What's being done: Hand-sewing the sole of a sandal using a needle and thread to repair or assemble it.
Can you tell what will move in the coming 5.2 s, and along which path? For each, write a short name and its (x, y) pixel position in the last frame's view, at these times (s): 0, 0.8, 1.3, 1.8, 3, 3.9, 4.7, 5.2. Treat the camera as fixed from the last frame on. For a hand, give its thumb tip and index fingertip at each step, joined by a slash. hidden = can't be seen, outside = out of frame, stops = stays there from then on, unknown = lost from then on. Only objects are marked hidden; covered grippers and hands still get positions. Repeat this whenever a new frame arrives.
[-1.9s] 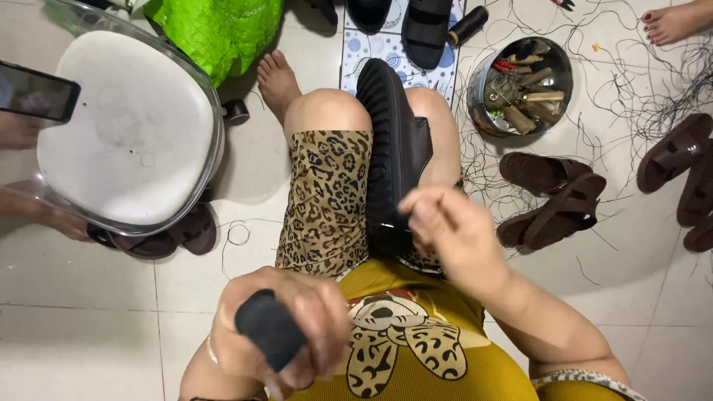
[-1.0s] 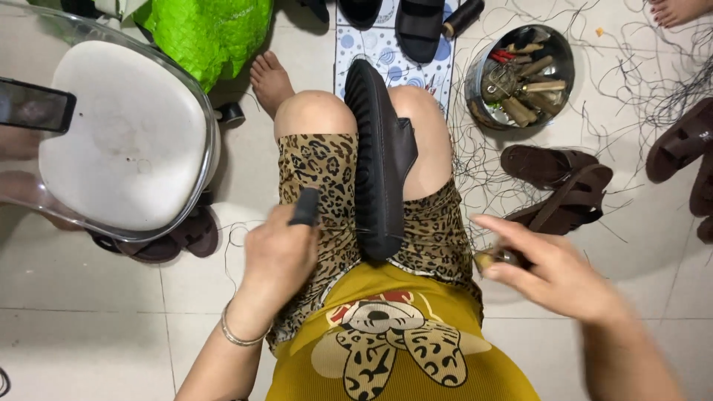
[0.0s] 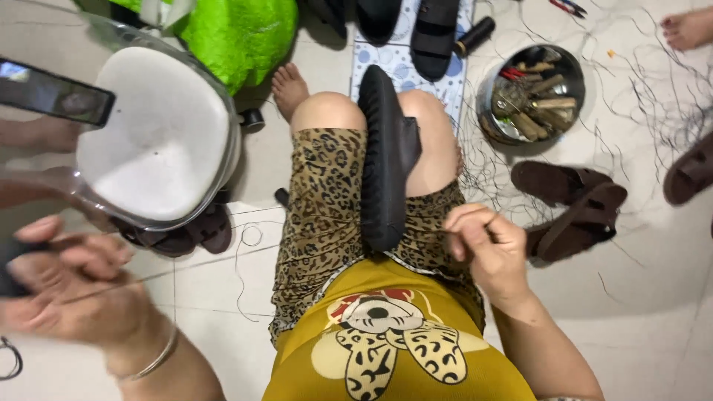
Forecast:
wooden-handled sewing awl: (481, 236) (468, 242) (550, 229) hidden (440, 234) (416, 229) (461, 221) (491, 216)
black sewing thread: (223, 261) (200, 271) (269, 239) (481, 233) hidden hidden hidden hidden
left hand: (23, 267)/(70, 254) (7, 281)/(45, 245) (157, 213)/(144, 200) (195, 184)/(196, 180) (395, 251)/(378, 189) (386, 239)/(388, 243) (407, 253)/(377, 205) (404, 258)/(380, 189)
right hand: (461, 232)/(454, 235) (456, 237)/(446, 240) (529, 230)/(507, 235) outside (446, 248)/(414, 220) (420, 233)/(410, 215) (452, 237)/(440, 216) (487, 219)/(474, 206)

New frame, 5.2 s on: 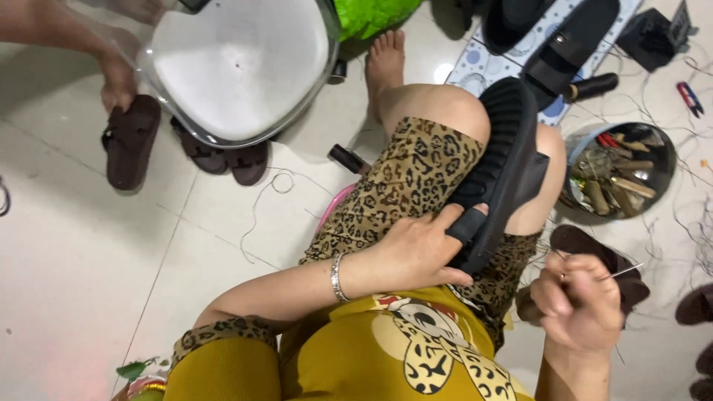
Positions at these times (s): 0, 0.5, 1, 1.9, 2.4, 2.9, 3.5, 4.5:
wooden-handled sewing awl: (582, 281) (565, 302) (546, 326) (621, 253) (512, 259) (475, 245) (501, 255) (548, 260)
black sewing thread: hidden (506, 278) (539, 300) (541, 234) (553, 203) (553, 203) (568, 195) (463, 226)
left hand: (467, 278)/(474, 202) (430, 259)/(397, 249) (465, 177)/(469, 177) (348, 105)/(338, 93) (447, 265)/(471, 191) (454, 262)/(482, 187) (460, 245)/(467, 240) (424, 215)/(434, 199)
right hand: (573, 279)/(569, 263) outside (508, 343)/(506, 343) (593, 248)/(622, 217) (503, 273)/(487, 246) (485, 244)/(478, 236) (510, 265)/(500, 240) (532, 238)/(537, 240)

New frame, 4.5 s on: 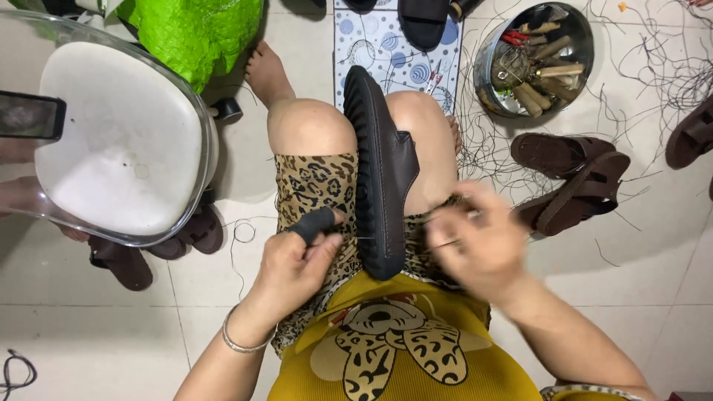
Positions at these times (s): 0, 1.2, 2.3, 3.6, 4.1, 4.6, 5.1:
wooden-handled sewing awl: (468, 223) (442, 226) hidden (428, 253) (441, 264) (457, 277) (515, 191)
black sewing thread: (363, 237) (444, 204) hidden (410, 228) (435, 243) (437, 222) (440, 198)
left hand: (332, 236)/(336, 215) (372, 299)/(341, 316) (379, 269)/(367, 195) (353, 244)/(347, 231) (337, 291)/(314, 303) (246, 148)/(272, 137) (212, 178)/(202, 170)
right hand: (445, 207)/(451, 207) (418, 213)/(420, 239) (409, 248)/(392, 233) (435, 248)/(427, 235) (671, 120)/(689, 101) (423, 283)/(421, 286) (490, 198)/(487, 158)

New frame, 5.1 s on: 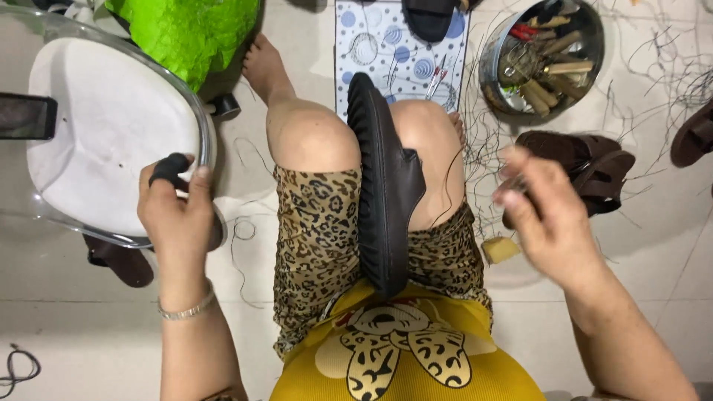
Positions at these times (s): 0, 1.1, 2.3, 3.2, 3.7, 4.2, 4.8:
wooden-handled sewing awl: (521, 194) (411, 239) (503, 265) (434, 227) (542, 191) (462, 254) (458, 228)
black sewing thread: (446, 200) (443, 198) (432, 207) (434, 201) (446, 201) (427, 234) (406, 234)
left hand: (213, 177)/(202, 169) (345, 272)/(351, 247) (348, 252)/(350, 229) (336, 247)/(332, 222) (345, 257)/(335, 258) (318, 212)/(343, 215) (203, 147)/(232, 165)
right hand: (496, 201)/(493, 160) (409, 248)/(402, 225) (479, 265)/(483, 275) (433, 229)/(425, 227) (530, 166)/(532, 164) (439, 250)/(433, 222) (446, 212)/(441, 221)

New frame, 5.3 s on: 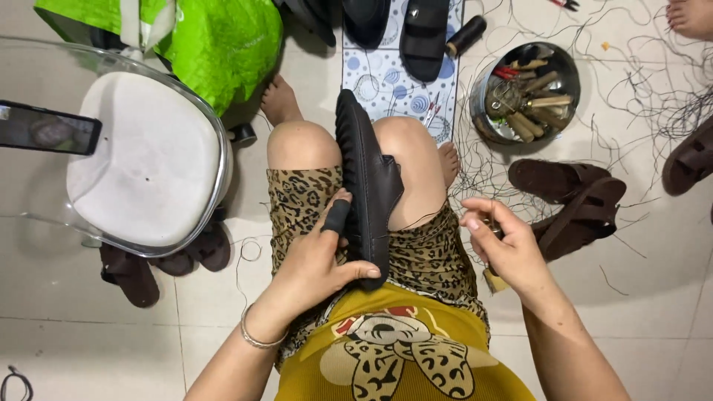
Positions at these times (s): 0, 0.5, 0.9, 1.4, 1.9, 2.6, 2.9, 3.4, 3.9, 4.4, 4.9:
dark brown slide sandal with black ridged sole: (368, 189) (360, 194) (373, 234) (378, 218) (368, 219) (368, 215) (367, 215) (367, 213) (367, 212) (374, 216) (374, 216)
wooden-handled sewing awl: (491, 227) (486, 239) (432, 236) (445, 256) (459, 277) (416, 266) (384, 267) (396, 271) (396, 269) (474, 277) (459, 299)
black sewing thread: (423, 218) hidden hidden hidden hidden hidden hidden hidden hidden (411, 274) (401, 273)
left hand: (378, 273)/(345, 200) (359, 237)/(328, 178) (368, 282)/(343, 205) (365, 244)/(365, 208) (367, 309)/(352, 223) (376, 304)/(351, 220) (386, 303)/(355, 221) (317, 290)/(327, 272) (328, 277)/(333, 264) (322, 254)/(312, 227) (321, 240)/(313, 212)
right hand: (473, 220)/(467, 203) (467, 236)/(457, 215) (415, 236)/(416, 199) (409, 232)/(410, 203) (443, 277)/(425, 240) (420, 282)/(390, 267) (390, 270)/(387, 259) (391, 278)/(386, 252) (389, 277)/(384, 250) (458, 300)/(442, 270) (438, 315)/(441, 321)

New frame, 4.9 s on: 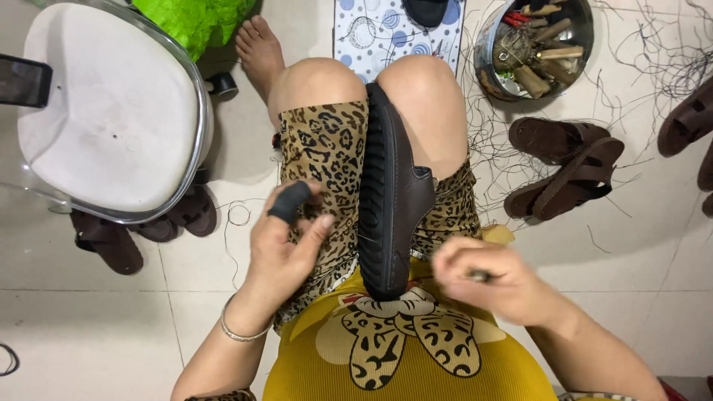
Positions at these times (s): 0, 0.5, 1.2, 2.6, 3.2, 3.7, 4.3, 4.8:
wooden-handled sewing awl: (479, 275) (506, 271) (443, 250) (496, 192) (431, 245) (403, 241) (484, 245) (449, 240)
black sewing thread: (414, 250) (422, 255) (405, 249) (437, 214) (392, 231) (353, 245) (423, 240) (407, 247)
left hand: (328, 219)/(318, 189) (340, 230)/(339, 205) (336, 238)/(336, 216) (196, 128)/(200, 146) (365, 278)/(360, 186) (345, 259)/(337, 217) (329, 228)/(324, 202) (380, 306)/(374, 306)
right hand: (457, 292)/(460, 298) (486, 277)/(478, 290) (434, 258)/(421, 255) (474, 203)/(475, 197) (430, 261)/(397, 241) (395, 243)/(387, 223) (472, 267)/(447, 228) (418, 249)/(415, 254)

